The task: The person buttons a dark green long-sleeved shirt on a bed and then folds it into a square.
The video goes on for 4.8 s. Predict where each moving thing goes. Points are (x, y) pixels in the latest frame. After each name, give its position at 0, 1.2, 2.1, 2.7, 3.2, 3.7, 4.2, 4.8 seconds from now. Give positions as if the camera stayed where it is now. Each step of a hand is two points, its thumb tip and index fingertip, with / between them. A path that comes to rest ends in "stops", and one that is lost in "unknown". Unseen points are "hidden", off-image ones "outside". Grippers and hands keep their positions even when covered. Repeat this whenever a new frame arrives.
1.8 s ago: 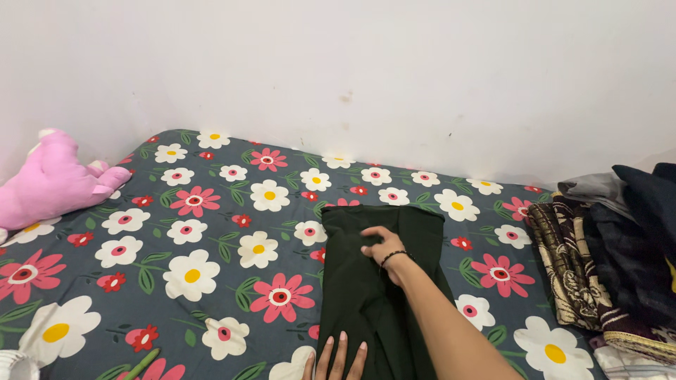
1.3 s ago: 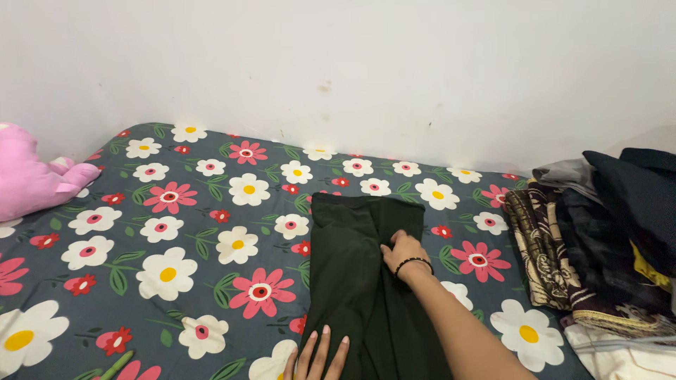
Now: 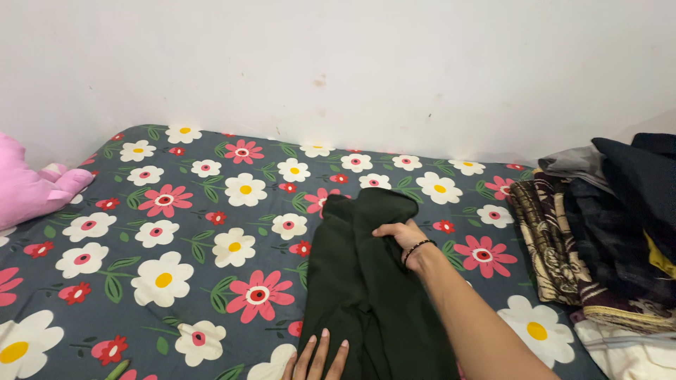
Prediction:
dark green shirt: (372, 290) outside outside outside outside outside outside outside
left hand: (341, 361)/(341, 340) outside outside outside outside (293, 370)/outside outside outside
right hand: (377, 232)/(386, 220) outside outside outside outside (456, 352)/(450, 359) outside outside

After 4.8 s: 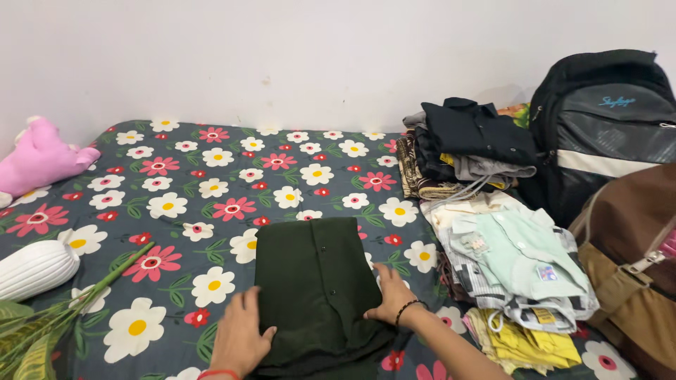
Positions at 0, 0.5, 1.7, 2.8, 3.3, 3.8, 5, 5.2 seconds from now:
dark green shirt: (317, 296) (316, 306) (322, 321) (319, 314) (313, 315) (311, 309) (330, 316) (341, 306)
left hand: (272, 333)/(252, 300) (287, 373)/(304, 333) (256, 293)/(250, 275) (259, 288)/(250, 268) (296, 282)/(298, 270) (295, 284)/(297, 275) (292, 312)/(276, 307) (300, 288)/(294, 276)
right hand: (368, 317)/(374, 273) outside/(340, 321) (365, 274)/(369, 254) (361, 268)/(367, 251) (323, 281)/(318, 267) (320, 289)/(307, 275) (360, 308)/(364, 294) (372, 281)/(372, 269)

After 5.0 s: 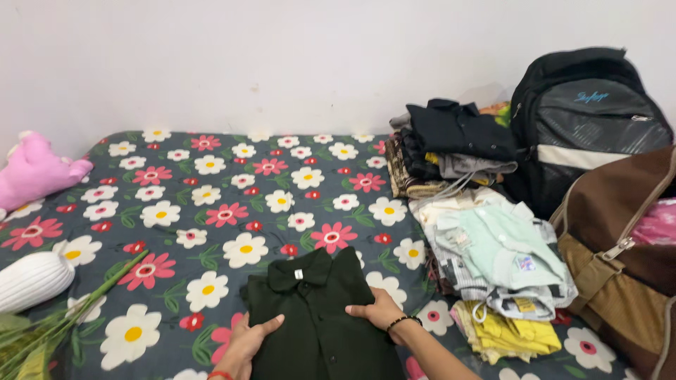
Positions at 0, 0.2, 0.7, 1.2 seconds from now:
dark green shirt: (319, 319) (329, 308) (336, 286) (353, 238)
left hand: (281, 316)/(266, 311) (288, 291)/(282, 280) (307, 299)/(284, 303) (313, 222)/(317, 235)
right hand: (348, 309)/(353, 295) (360, 282)/(360, 270) (369, 306)/(383, 297) (383, 217)/(378, 222)

